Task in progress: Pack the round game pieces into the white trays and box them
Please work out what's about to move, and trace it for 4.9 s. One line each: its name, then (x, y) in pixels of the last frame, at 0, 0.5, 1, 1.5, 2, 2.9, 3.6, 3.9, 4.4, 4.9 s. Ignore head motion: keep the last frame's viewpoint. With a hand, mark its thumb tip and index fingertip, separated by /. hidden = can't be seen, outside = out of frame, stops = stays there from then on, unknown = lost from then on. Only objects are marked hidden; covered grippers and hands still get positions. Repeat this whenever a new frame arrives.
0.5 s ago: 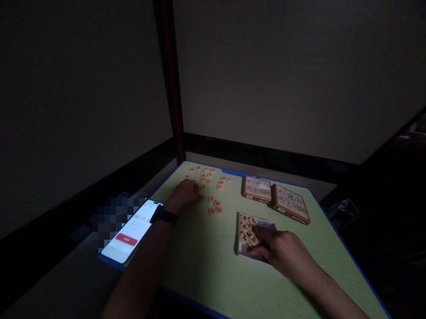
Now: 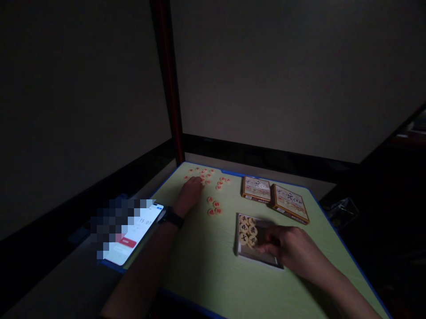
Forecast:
round wooden piece with black character: hidden hidden (254, 221) (266, 250) (258, 253) (244, 251) (244, 251) (244, 251) hidden hidden
round wooden piece with black character: hidden hidden hidden (239, 207) (237, 219) (234, 249) (250, 234) (253, 238) (249, 249) (243, 250)
left hand: (200, 186)/(203, 186) (207, 188)/(208, 182) (256, 227)/(258, 219) (240, 213)/(241, 204) (229, 259)/(233, 249) (232, 267)/(236, 251) (249, 248)/(252, 228) (246, 250)/(255, 230) (233, 262)/(230, 253) (233, 263)/(232, 254)
right hand: (262, 245)/(268, 249) (265, 243)/(267, 243) (261, 224)/(254, 218) (271, 253)/(271, 249) (272, 256)/(262, 258) (253, 257)/(253, 262) (249, 237)/(254, 234) (249, 244)/(260, 240) (248, 254)/(256, 255) (247, 255)/(247, 261)

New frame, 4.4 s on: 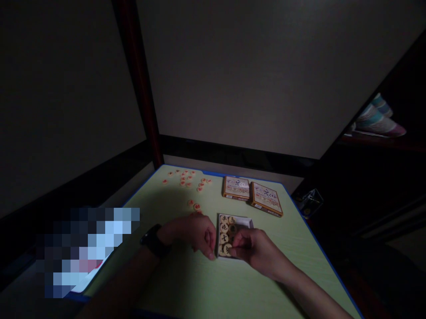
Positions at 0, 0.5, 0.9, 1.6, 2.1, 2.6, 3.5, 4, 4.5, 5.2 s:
round wooden piece with black character: hidden hidden hidden hidden hidden hidden hidden hidden (184, 182) (244, 250)
round wooden piece with black character: hidden hidden hidden hidden hidden hidden hidden hidden (180, 187) (213, 204)
left hand: (213, 264)/(211, 255) (213, 265)/(212, 256) (213, 264)/(212, 256) (215, 232)/(213, 230) (186, 193)/(185, 196) (184, 194)/(185, 198) (185, 194)/(185, 198) (172, 180)/(179, 181) (184, 182)/(186, 181) (220, 211)/(220, 205)
right hand: (228, 253)/(236, 253) (227, 255)/(227, 261) (232, 252)/(231, 257) (254, 215)/(251, 218) (203, 185)/(200, 188) (170, 176)/(172, 171) (166, 178)/(167, 174) (171, 176)/(169, 172) (187, 185)/(180, 180) (250, 257)/(243, 257)

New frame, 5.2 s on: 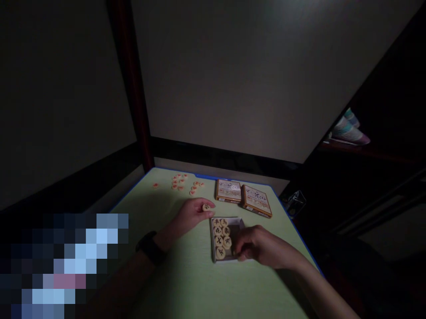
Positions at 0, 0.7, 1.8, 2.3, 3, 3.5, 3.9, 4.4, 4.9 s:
round wooden piece with black character: (236, 252) (238, 250) hidden (238, 247) (229, 253) (228, 254) (227, 255) (227, 255) hidden
round wooden piece with black character: (206, 207) (202, 206) (202, 208) (204, 212) (208, 215) (215, 222) (222, 243) (232, 249) (227, 251)
left hand: (213, 214)/(213, 208) (210, 212)/(210, 206) (213, 214)/(210, 209) (216, 220)/(211, 214) (215, 224)/(212, 216) (219, 233)/(218, 218) (224, 259)/(235, 227) (220, 234)/(209, 231) (217, 253)/(209, 262)
right hand: (242, 258)/(235, 259) (240, 244)/(236, 245) (251, 252)/(235, 245) (248, 249)/(237, 246) (238, 254)/(236, 252) (235, 251)/(233, 251) (228, 251)/(214, 238) (238, 255)/(230, 253) (231, 258)/(223, 256)

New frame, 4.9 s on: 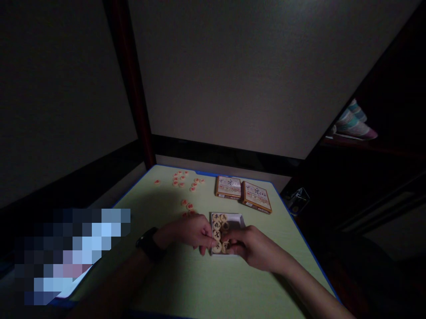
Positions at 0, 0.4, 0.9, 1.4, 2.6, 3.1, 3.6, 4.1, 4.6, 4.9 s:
round wooden piece with black character: hidden hidden hidden (232, 236) (227, 223) (225, 225) (226, 224) (227, 226) stops
left hand: (216, 247)/(208, 255) (216, 246)/(208, 256) (216, 244)/(206, 251) (221, 244)/(226, 239) (216, 217)/(214, 220) (218, 225)/(220, 229) (217, 225)/(222, 225) (213, 217)/(209, 221) (213, 219)/(207, 227) (198, 207)/(195, 211)
right hand: (230, 251)/(221, 250) (227, 252)/(221, 253) (230, 247)/(223, 247) (236, 232)/(229, 236) (231, 227)/(229, 225) (229, 238)/(222, 237) (233, 227)/(230, 227) (229, 229)/(229, 231) (229, 226)/(228, 231) (237, 216)/(235, 222)

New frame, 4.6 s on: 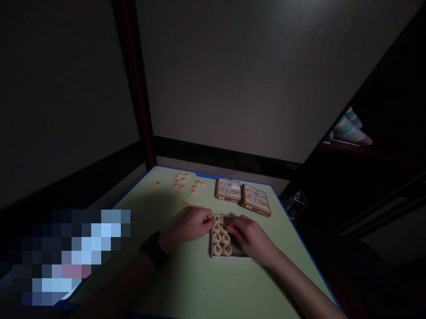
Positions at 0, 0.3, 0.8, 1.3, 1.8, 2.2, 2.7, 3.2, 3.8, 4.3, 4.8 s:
round wooden piece with red character: hidden hidden (182, 211) (190, 207) (188, 207) (187, 208) (190, 206) (191, 205) (196, 195) (199, 196) (203, 196)
round wooden piece with red character: hidden hidden hidden hidden hidden (193, 189) (193, 189) (197, 189) (201, 189) (205, 195) (206, 194)
left hand: (213, 221)/(207, 229) (199, 209)/(196, 213) (185, 222)/(192, 206) (193, 217)/(194, 205) (189, 213)/(190, 206) (186, 211)/(189, 208) (196, 215)/(194, 207) (193, 210)/(193, 207) (197, 197)/(200, 196) (200, 202)/(204, 198) (204, 201)/(205, 196)
right hand: (229, 228)/(228, 233) (237, 218)/(235, 224) (240, 212)/(238, 216) (241, 210)/(239, 214) (241, 210)/(240, 215) (242, 210)/(240, 215) (215, 196)/(206, 194) (195, 194)/(193, 194) (198, 190)/(198, 190) (203, 198)/(201, 194) (202, 194)/(206, 195)

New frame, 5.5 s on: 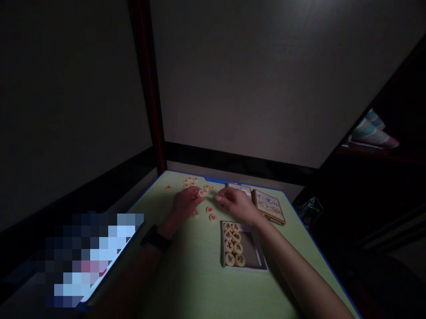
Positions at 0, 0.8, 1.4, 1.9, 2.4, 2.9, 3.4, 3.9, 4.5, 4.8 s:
round wooden piece with red character: (202, 193) (194, 203) (197, 204) (193, 205) (196, 204) (195, 205) (208, 208) (225, 213) stops
round wooden piece with red character: hidden hidden hidden hidden (188, 177) (197, 184) (211, 196) (232, 211) hidden hidden
left hand: (203, 199)/(202, 196) (198, 209)/(198, 206) (198, 209)/(201, 203) (192, 209)/(200, 201) (195, 208)/(201, 201) (193, 207)/(200, 202) (204, 196)/(208, 195) (228, 210)/(230, 211) (226, 211)/(223, 208) (226, 213)/(223, 211)
right hand: (216, 199)/(217, 198) (201, 205)/(198, 204) (209, 203)/(206, 205) (192, 183)/(193, 178) (186, 183)/(187, 179) (187, 186)/(187, 182) (212, 197)/(208, 196) (234, 216)/(230, 210) (243, 237)/(244, 235) (244, 236)/(245, 236)

